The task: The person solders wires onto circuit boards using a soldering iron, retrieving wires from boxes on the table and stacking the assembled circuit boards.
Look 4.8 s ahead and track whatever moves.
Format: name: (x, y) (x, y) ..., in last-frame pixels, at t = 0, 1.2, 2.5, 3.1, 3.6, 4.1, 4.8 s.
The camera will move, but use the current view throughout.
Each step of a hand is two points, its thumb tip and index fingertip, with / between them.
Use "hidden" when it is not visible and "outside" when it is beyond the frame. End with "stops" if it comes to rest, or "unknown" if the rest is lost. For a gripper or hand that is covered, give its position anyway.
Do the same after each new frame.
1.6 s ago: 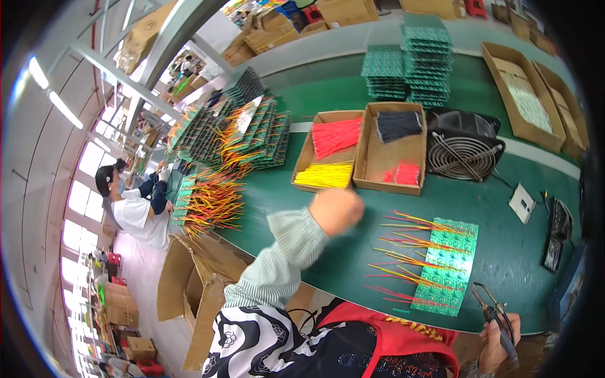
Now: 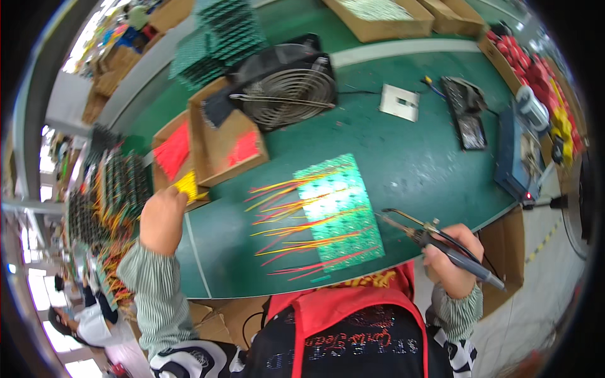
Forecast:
soldering iron: (446, 250) (409, 289) (422, 287) (435, 280) (440, 274) (436, 282) (434, 281)
small bunch of yellow wires: (181, 192) (313, 264) (327, 263) (331, 263) (206, 110) (347, 256) (344, 254)
left hand: (180, 208)/(179, 206) (318, 267)/(315, 263) (334, 265)/(331, 261) (337, 264)/(333, 262) (203, 121)/(198, 120) (343, 262)/(341, 258) (351, 256)/(347, 254)
right hand: (429, 251)/(435, 242) (388, 289)/(395, 279) (401, 287)/(409, 275) (413, 284)/(423, 270) (420, 276)/(427, 267) (418, 283)/(426, 271) (416, 282)/(422, 271)

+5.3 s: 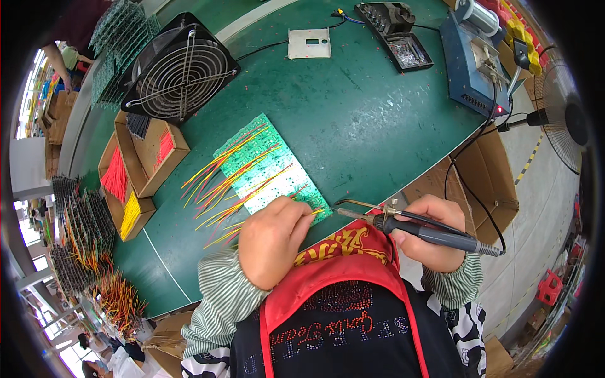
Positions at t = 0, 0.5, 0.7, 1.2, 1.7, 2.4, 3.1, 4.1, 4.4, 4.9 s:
soldering iron: (420, 231) (416, 231) (419, 230) (419, 219) (406, 208) (407, 200) (403, 178) (382, 156) (376, 148) (372, 148)
small bunch of yellow wires: (314, 214) (309, 216) (308, 218) (259, 202) (289, 200) (289, 195) hidden hidden hidden hidden
right hand: (396, 236)/(402, 220) (392, 234)/(396, 219) (396, 234)/(401, 217) (397, 223)/(403, 207) (382, 210)/(387, 196) (383, 204)/(390, 191) (390, 180)/(395, 168) (357, 159)/(364, 146) (352, 152)/(362, 141) (347, 151)/(357, 141)

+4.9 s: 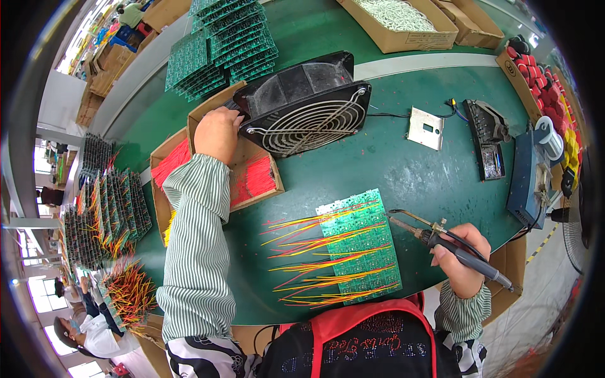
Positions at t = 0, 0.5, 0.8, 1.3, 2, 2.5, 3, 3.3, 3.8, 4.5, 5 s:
soldering iron: (454, 250) (456, 260) (457, 263) (456, 263) (414, 249) (408, 244) (426, 245) (427, 241) (425, 238) (440, 237) (437, 235)
small bunch of black wires: hidden (231, 120) (231, 123) (259, 159) (305, 218) (305, 218) (302, 220) (319, 221) (322, 215) (339, 212) (340, 211)
left hand: (240, 120)/(235, 123) (233, 127)/(230, 123) (225, 132)/(225, 133) (222, 170)/(221, 169) (315, 225)/(309, 217) (317, 224)/(309, 220) (307, 220)/(302, 214) (322, 223)/(316, 216) (330, 220)/(324, 213) (343, 216)/(339, 208) (346, 215)/(342, 207)
right hand: (437, 248)/(444, 240) (441, 256)/(447, 249) (442, 261)/(449, 252) (435, 261)/(444, 252) (388, 249)/(395, 238) (383, 244)/(389, 234) (401, 245)/(406, 235) (403, 241)/(409, 233) (400, 238)/(406, 229) (418, 235)/(423, 227) (414, 235)/(419, 227)

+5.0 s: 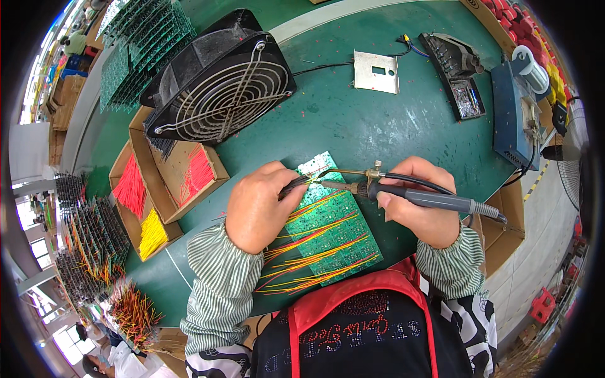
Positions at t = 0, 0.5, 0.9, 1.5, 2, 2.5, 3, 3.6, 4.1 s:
soldering iron: (410, 196) (428, 196) (431, 194) (434, 195) (414, 229) (405, 242) (387, 238) (396, 236) (408, 232)
small bunch of black wires: (293, 185) (253, 174) (306, 175) (305, 178) (265, 233) (265, 237) (269, 228) (269, 228) (287, 220)
left hand: (301, 189)/(294, 181) (264, 176)/(258, 167) (315, 180)/(309, 172) (312, 182)/(305, 174) (267, 234)/(262, 228) (278, 238)/(272, 230) (282, 228)/(275, 222) (276, 228)/(270, 221) (294, 224)/(288, 217)
right hand: (381, 200)/(386, 188) (400, 199)/(404, 187) (402, 194)/(407, 183) (407, 195)/(413, 185) (391, 234)/(397, 218) (379, 246)/(385, 230) (359, 242)/(366, 227) (370, 241)/(377, 226) (383, 236)/(389, 221)

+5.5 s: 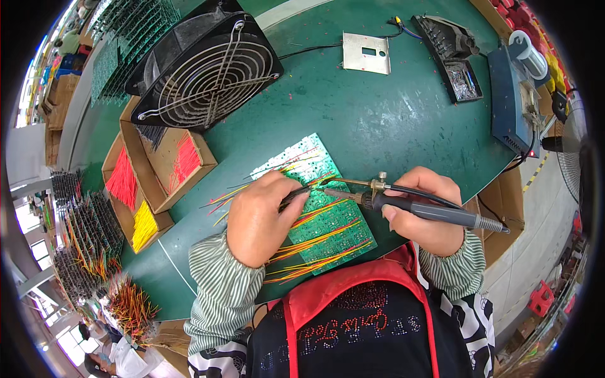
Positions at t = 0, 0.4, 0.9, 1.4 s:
soldering iron: (414, 208) (424, 206) (433, 202) (435, 204)
small bunch of black wires: (295, 195) (267, 194) (312, 184) (313, 184)
left hand: (302, 197)/(296, 191) (271, 190)/(266, 183) (318, 188)/(312, 182) (320, 188)/(313, 183)
right hand: (388, 210)/(392, 196) (400, 209)/(406, 197) (407, 204)/(411, 191) (411, 209)/(416, 194)

